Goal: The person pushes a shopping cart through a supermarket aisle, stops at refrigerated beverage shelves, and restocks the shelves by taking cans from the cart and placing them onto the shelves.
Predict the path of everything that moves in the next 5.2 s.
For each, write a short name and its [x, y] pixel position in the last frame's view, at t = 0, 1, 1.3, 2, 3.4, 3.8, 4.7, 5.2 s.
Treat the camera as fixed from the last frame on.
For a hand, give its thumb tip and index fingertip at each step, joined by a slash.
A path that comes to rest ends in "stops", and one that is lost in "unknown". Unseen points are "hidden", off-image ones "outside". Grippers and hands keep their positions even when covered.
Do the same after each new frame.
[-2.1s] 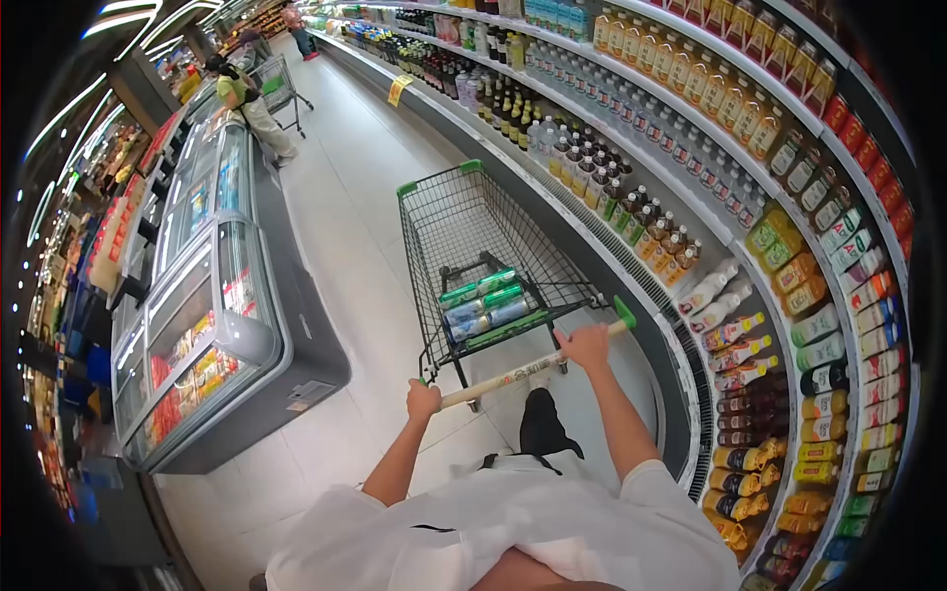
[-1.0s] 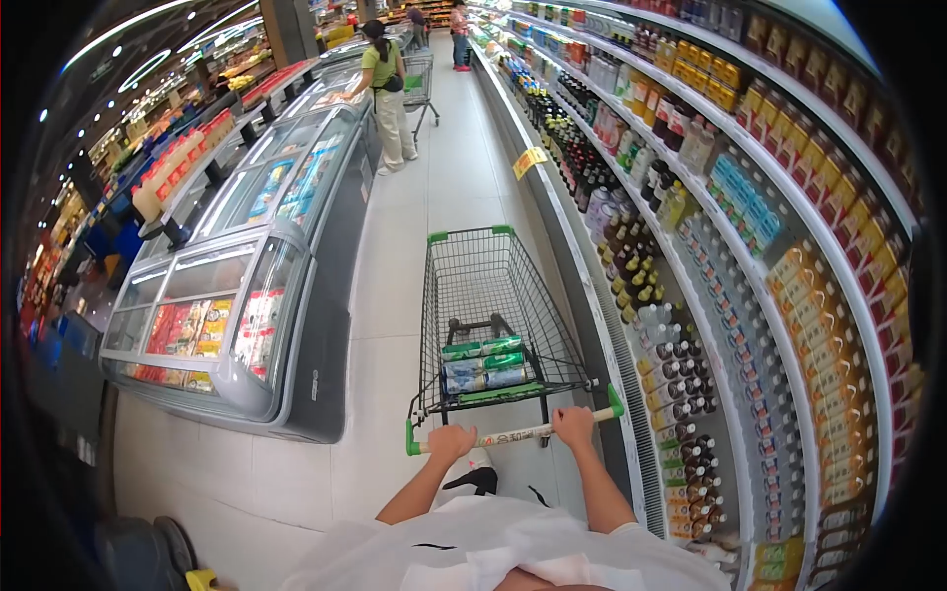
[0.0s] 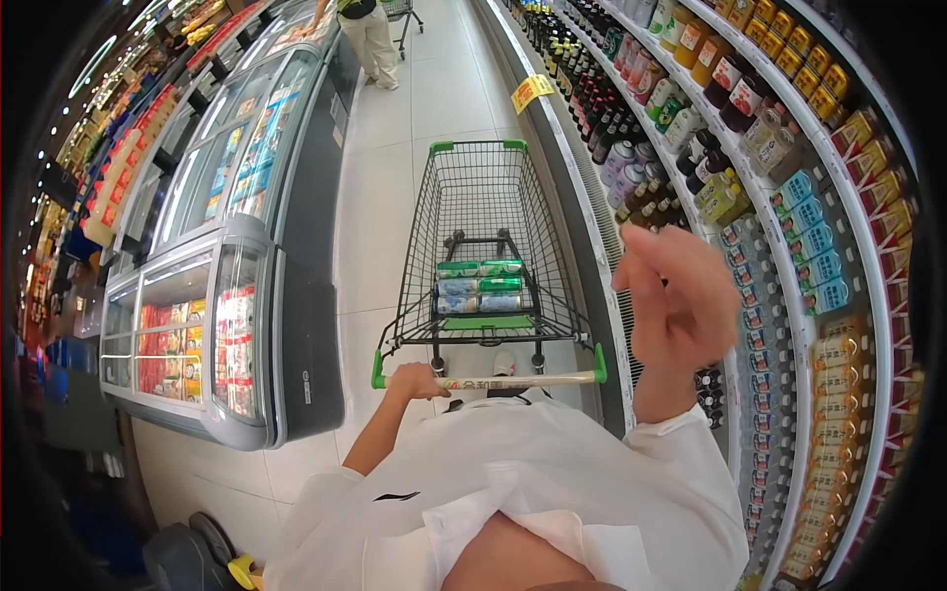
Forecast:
wire shopping cart with green trim: [482, 263] [483, 149] [483, 122] [489, 71] [460, 20] [464, 12] outside outside
left hand: [447, 400]/[429, 393] [461, 248]/[453, 262] [467, 189]/[463, 211] [446, 122]/[440, 131] [425, 43]/[420, 47] [424, 35]/[418, 38] [429, 11]/[425, 14] [433, 1]/[428, 4]
right hand: [640, 256]/[627, 221] outside outside [545, 102]/[549, 109] [495, 39]/[500, 44] [488, 26]/[492, 31] [481, 4]/[484, 8] outside

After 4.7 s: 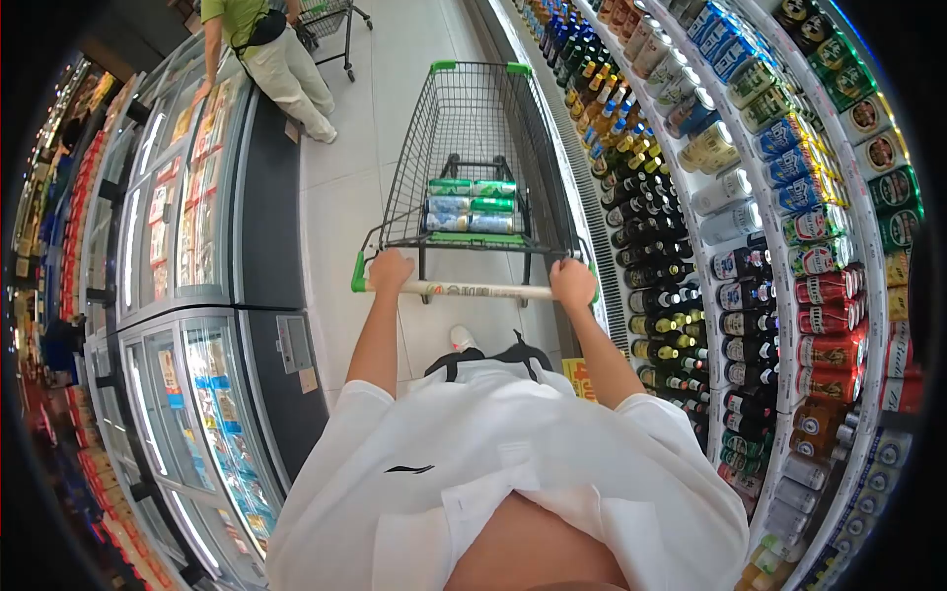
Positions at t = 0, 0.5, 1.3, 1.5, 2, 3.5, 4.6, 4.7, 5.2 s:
wire shopping cart with green trim: [473, 180] [466, 99] [454, 24] [442, 10] outside outside outside outside outside
left hand: [408, 262]/[398, 265] [408, 169]/[396, 177] [405, 77]/[394, 84] [403, 54]/[393, 62] [395, 21]/[388, 28] outside outside outside outside
right hand: [559, 262]/[564, 271] [549, 166]/[554, 176] [517, 62]/[524, 71] [506, 42]/[513, 50] [487, 10]/[493, 17] outside outside outside outside

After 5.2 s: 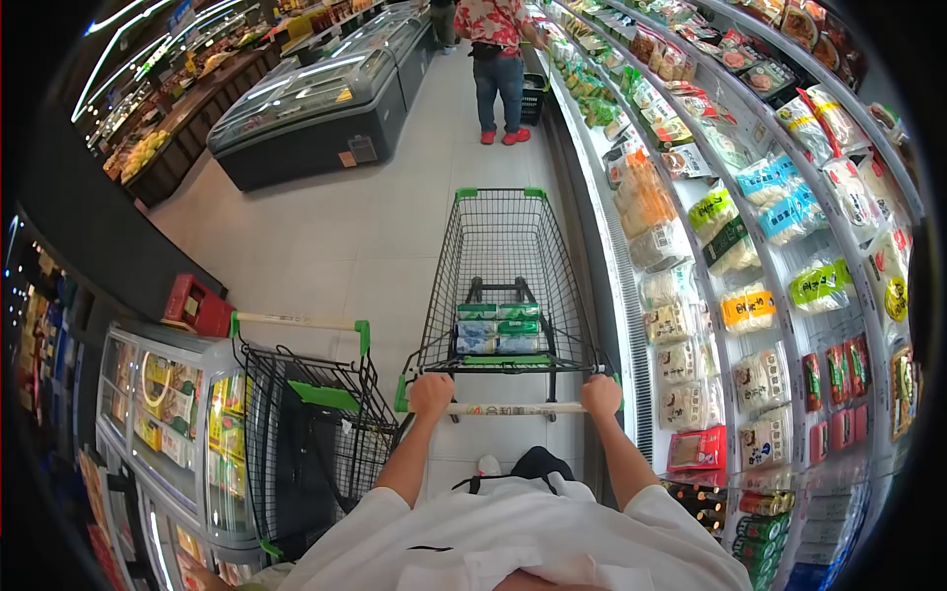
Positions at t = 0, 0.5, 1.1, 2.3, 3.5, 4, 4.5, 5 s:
wire shopping cart with green trim: [500, 300] [495, 224] [475, 167] [445, 128] [434, 126] [460, 128] [489, 149] [523, 187]
left hand: [442, 376]/[437, 388] [438, 296]/[431, 307] [458, 233]/[451, 243] [486, 165]/[487, 176] [507, 136]/[515, 143] [532, 126]/[540, 130] [541, 128]/[546, 132] [547, 139]/[549, 142]
right hand: [591, 385]/[589, 386] [571, 296]/[571, 298] [559, 202]/[561, 206] [520, 124]/[522, 126] [480, 102]/[481, 104] [481, 102]/[480, 104] [470, 117]/[469, 119] [462, 141]/[462, 143]

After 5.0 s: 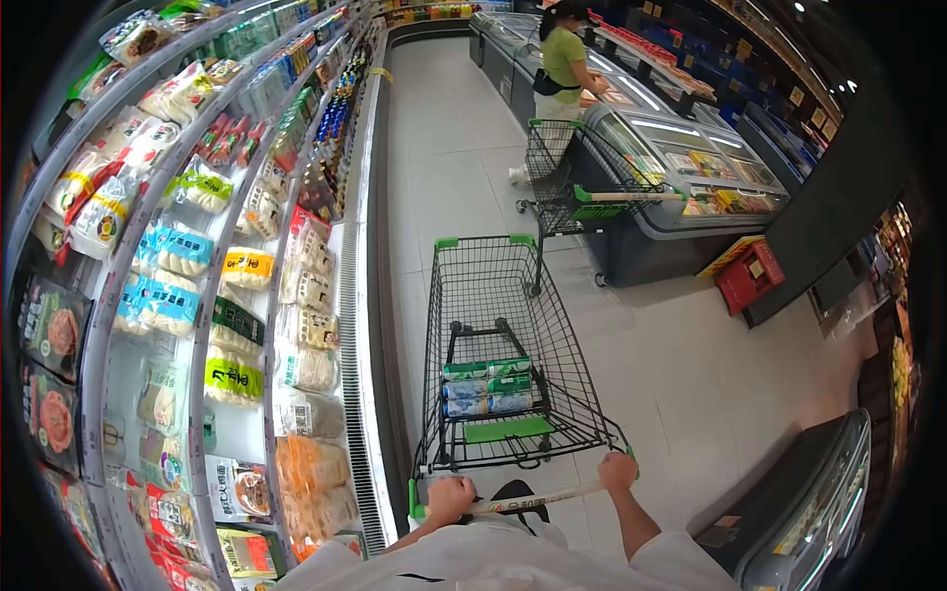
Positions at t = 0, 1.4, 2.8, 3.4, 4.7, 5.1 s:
wire shopping cart with green trim: [491, 366] [414, 155] [398, 82] [399, 71] stops
pale blue and silver beer can: [511, 402] [511, 402] [511, 402] [511, 402] [413, 102] [414, 104]
left hand: [465, 479]/[462, 486] [378, 189]/[376, 199] [376, 94]/[374, 101] [378, 80]/[374, 86] [405, 105]/[404, 105] [405, 105]/[405, 105]
right hand: [606, 463]/[604, 463] [484, 188]/[484, 191] [438, 89]/[438, 92] [429, 73]/[430, 76] [419, 98]/[422, 100] [419, 103]/[424, 104]

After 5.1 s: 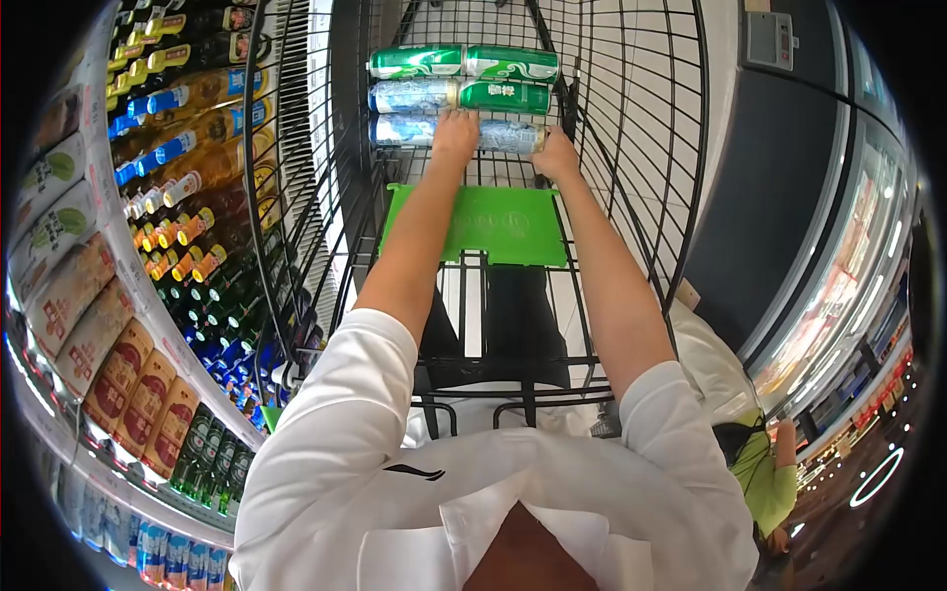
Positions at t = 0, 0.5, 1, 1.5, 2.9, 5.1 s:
pale blue and silver beer can: [506, 137] [480, 145] [245, 458] outside [141, 567] [136, 545]
left hand: [467, 128]/[467, 119] [469, 116]/[431, 94] [193, 511]/[149, 456] outside unknown
right hand: [528, 157]/[548, 131] [498, 195]/[512, 147] [301, 449]/[282, 403] [173, 562]/[149, 559] [151, 537]/[127, 528] [151, 528]/[123, 518]

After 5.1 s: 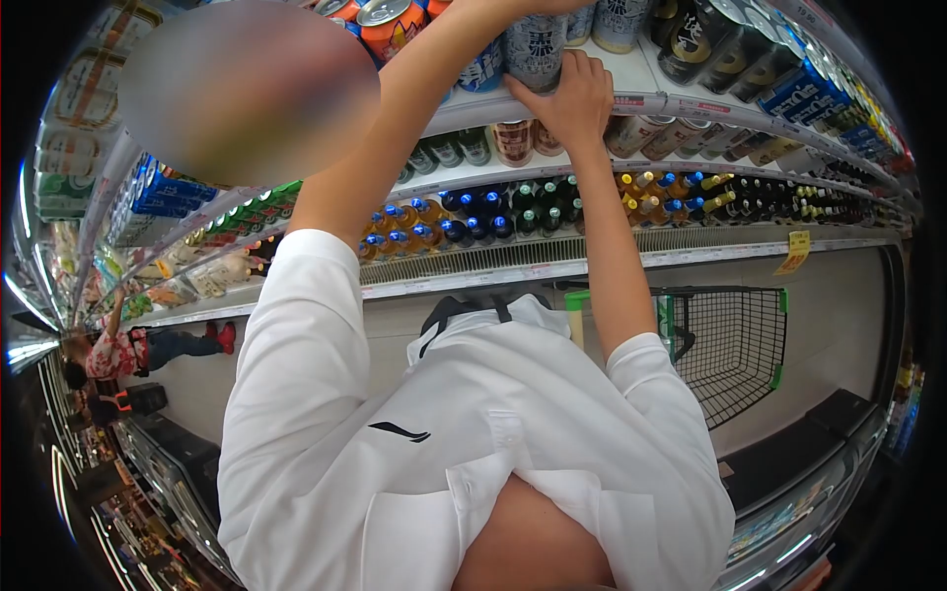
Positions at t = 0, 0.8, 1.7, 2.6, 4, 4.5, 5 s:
pale blue and silver beer can: [534, 49] [535, 40] [537, 31] stops
left hand: outside [492, 11]/outside [487, 29]/outside [485, 36]/outside [412, 10]/outside [408, 15]/outside [404, 20]/outside

